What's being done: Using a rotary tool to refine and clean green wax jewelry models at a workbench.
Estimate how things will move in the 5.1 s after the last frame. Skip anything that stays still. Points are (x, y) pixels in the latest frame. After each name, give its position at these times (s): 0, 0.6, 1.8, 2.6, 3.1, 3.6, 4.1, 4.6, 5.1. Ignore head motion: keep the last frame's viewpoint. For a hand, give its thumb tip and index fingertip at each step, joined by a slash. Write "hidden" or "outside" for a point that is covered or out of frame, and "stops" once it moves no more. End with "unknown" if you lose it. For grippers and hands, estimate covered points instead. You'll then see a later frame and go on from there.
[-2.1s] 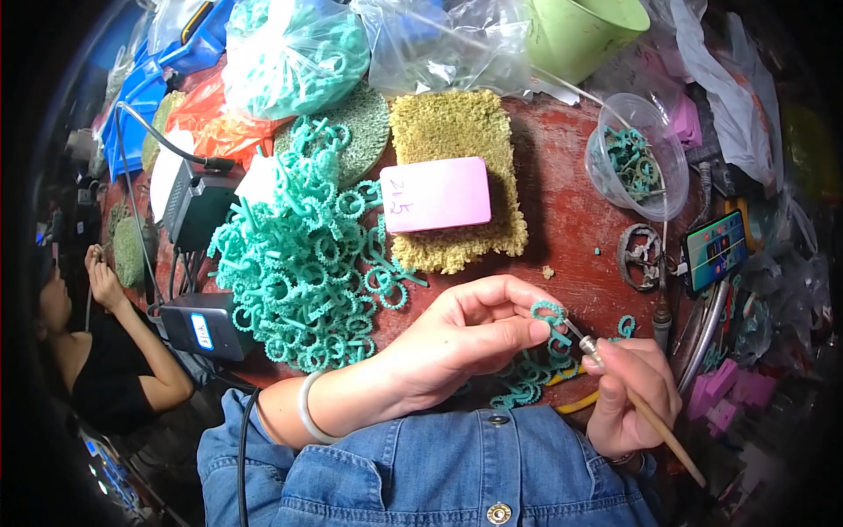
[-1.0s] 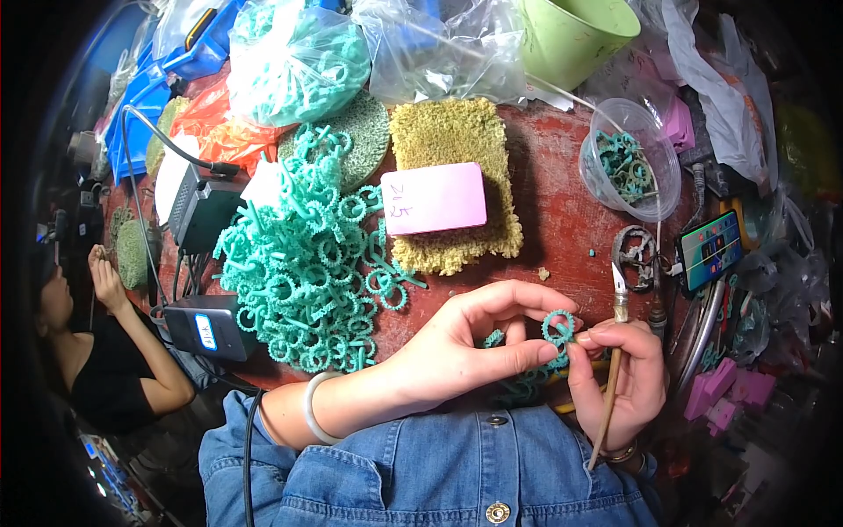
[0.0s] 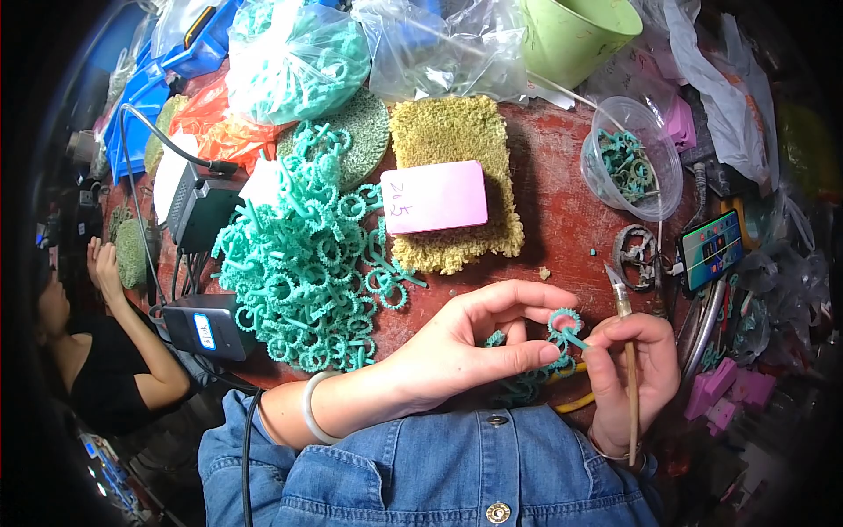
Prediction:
wooden-handled craft knife: (630, 362) (631, 358) (666, 374) (666, 361) (670, 370) (672, 373) (681, 369) (641, 390) (643, 387)
green wax ring model: (565, 325) (559, 334) (556, 345) (556, 343) (556, 343) (555, 340) (554, 337) (540, 315) (541, 319)
left hand: (547, 358)/(565, 300) (544, 365)/(566, 307) (543, 373)/(565, 328) unknown
right hand: (583, 353)/(614, 326) (586, 350)/(610, 324) (620, 356)/(621, 341) (629, 346)/(620, 337) (627, 352)/(625, 341) (620, 357)/(626, 339) (644, 347)/(641, 335) (598, 375)/(612, 343) (595, 369)/(607, 338)

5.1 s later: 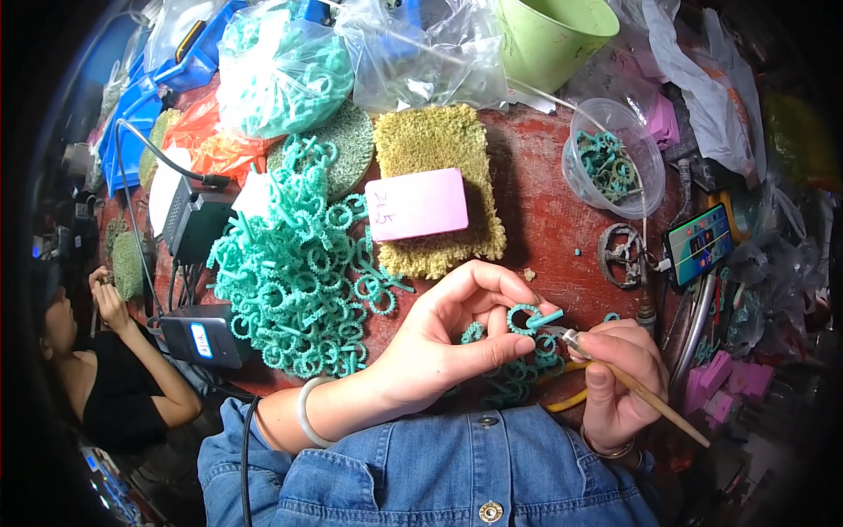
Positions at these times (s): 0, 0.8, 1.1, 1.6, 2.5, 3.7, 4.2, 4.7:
wooden-handled craft knife: (630, 382) (614, 388) (646, 379) (641, 387) (635, 386) (641, 383) (646, 378) (637, 398)
right hand: (580, 366)/(590, 335) (566, 365)/(580, 342) (599, 371)/(605, 343) (591, 368)/(600, 345) (580, 371)/(595, 342) (588, 365)/(599, 342) (601, 363)/(606, 342) (577, 380)/(595, 350)

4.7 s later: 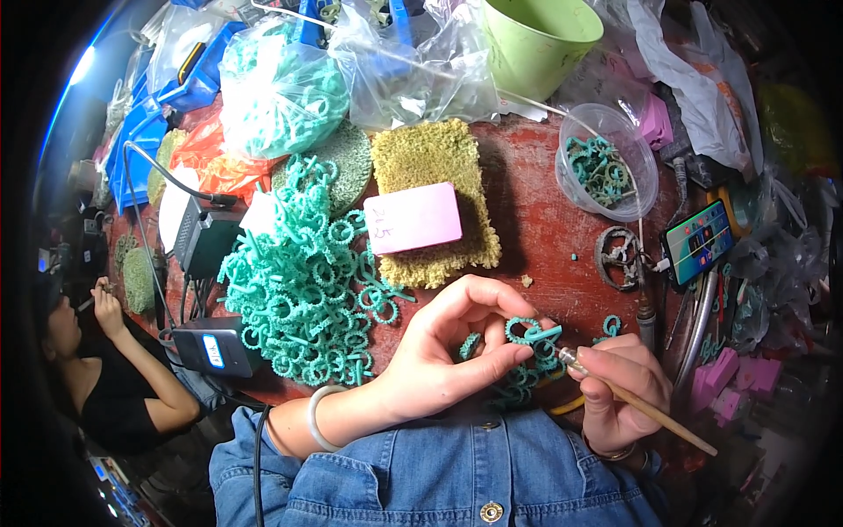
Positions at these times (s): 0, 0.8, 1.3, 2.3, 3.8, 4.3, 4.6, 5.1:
wooden-handled craft knife: (632, 398) (632, 401) (631, 405) (632, 396) (606, 368) (600, 368) (596, 357) (588, 353)
green wax ring model: (526, 332) (526, 334) (525, 334) (526, 330) (549, 345) (541, 340) (539, 337) (538, 332)
left hand: (521, 355)/(520, 311) (524, 356)/(521, 309) (523, 358)/(520, 311) (524, 357)/(526, 312) (535, 383)/(549, 326) (534, 374)/(552, 319) (531, 370)/(548, 318) (530, 365)/(547, 316)
right hand: (572, 382)/(589, 352) (569, 381)/(589, 354) (569, 382)/(590, 353) (571, 381)/(590, 351) (570, 337)/(577, 327) (567, 335)/(574, 327) (571, 329)/(577, 314) (570, 342)/(564, 322)

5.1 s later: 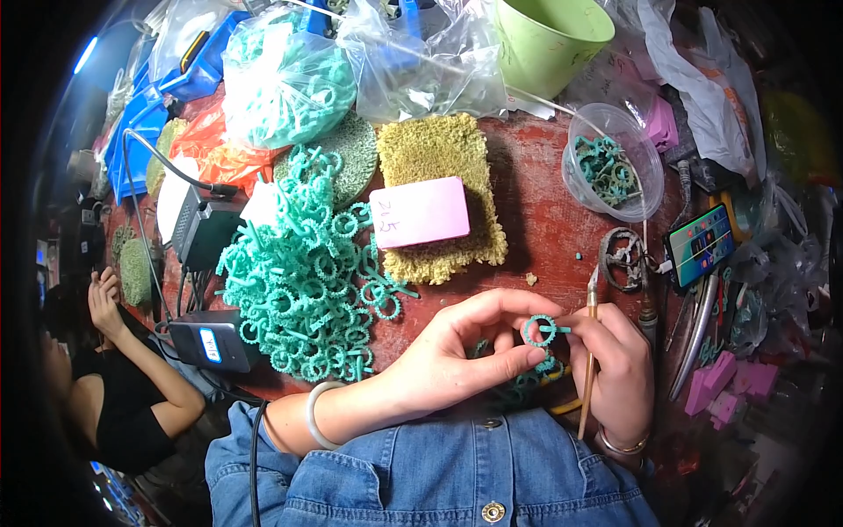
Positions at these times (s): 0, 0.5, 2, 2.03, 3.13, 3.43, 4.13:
wooden-handled craft knife: (590, 353) (580, 358) (588, 352) (585, 353) (598, 371) stops
green wax ring model: (541, 331) (538, 330) (478, 354) (479, 357) (490, 333) stops
left hand: (534, 363)/(550, 314) (532, 361)/(546, 316) (504, 329)/(509, 333) (505, 329)/(507, 333) (531, 369)/(547, 317) stops
right hand: (572, 341)/(566, 321) (563, 352)/(569, 340) (562, 345)/(571, 326) (561, 345)/(570, 328) (547, 367)/(566, 354) (551, 362)/(566, 354) (552, 356)/(568, 347)

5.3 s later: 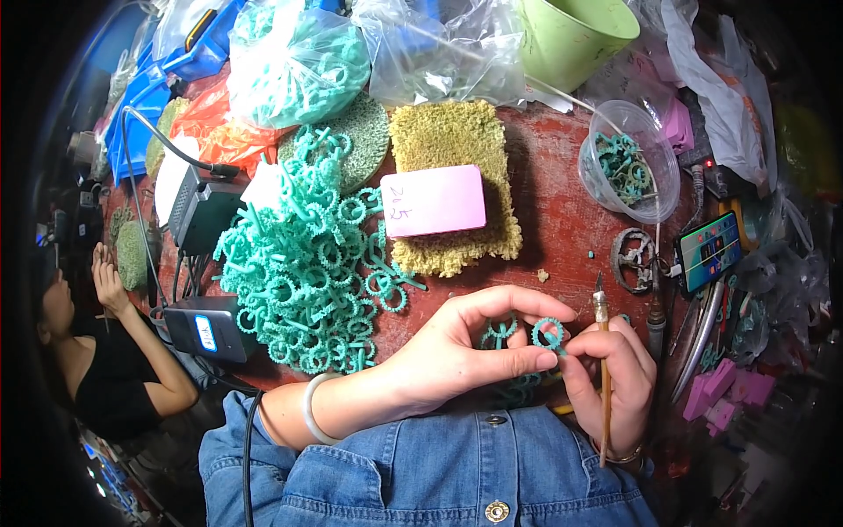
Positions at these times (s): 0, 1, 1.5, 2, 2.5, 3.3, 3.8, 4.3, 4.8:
wooden-handled craft knife: (605, 369) (621, 368) (620, 369) (620, 369) (606, 362) (601, 361) (632, 356) stops
green wax ring model: (501, 328) (505, 333) (504, 333) (505, 333) (499, 324) (494, 315) (496, 309) (504, 336) (505, 335)
green wax ring model: (549, 335) (558, 335) (555, 338) (554, 341) (546, 334) (539, 321) (519, 309) (513, 328) (515, 328)
green wax ring model: hidden hidden hidden hidden hidden (559, 348) (584, 326) (565, 350) (563, 347)
left hand: (545, 368)/(562, 319) (550, 377)/(570, 314) (546, 370)/(568, 319) (546, 375)/(567, 324) (543, 369)/(548, 320) (538, 355)/(538, 303) (532, 340)/(532, 295) (551, 358)/(555, 341) (547, 362)/(557, 334)
right hand: (561, 359)/(576, 347) (585, 343)/(587, 348) (583, 345)/(586, 347) (580, 347)/(586, 348) (561, 350)/(579, 338) (568, 342)/(580, 329) (585, 339)/(598, 311) (568, 356)/(592, 310) (579, 346)/(595, 334)

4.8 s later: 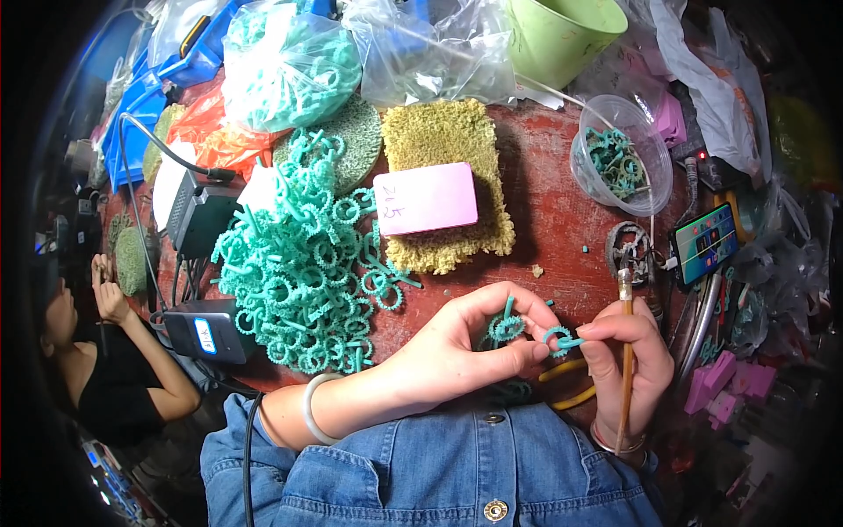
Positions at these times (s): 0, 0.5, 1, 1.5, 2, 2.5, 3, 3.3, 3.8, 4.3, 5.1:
wooden-handled craft knife: (627, 353) (627, 352) (627, 351) (627, 353) (624, 354) (620, 356) (644, 356) (621, 368) (643, 375) (645, 368) (604, 363)
left hand: (543, 356)/(552, 328) (538, 353)/(552, 322) (536, 351)/(553, 312) (539, 351)/(556, 312) (541, 354)/(557, 310) (544, 357)/(558, 311) (540, 360)/(555, 312) (539, 359)/(554, 312) (540, 362)/(553, 318) (541, 361)/(553, 320) (543, 359)/(560, 308)
right hand: (575, 340)/(590, 327) (576, 335)/(594, 324) (576, 331)/(594, 326) (575, 336)/(595, 327) (568, 340)/(590, 327) (568, 339)/(590, 329) (602, 358)/(605, 329) (593, 355)/(610, 324) (587, 362)/(600, 336) (590, 360)/(598, 340) (564, 350)/(587, 327)

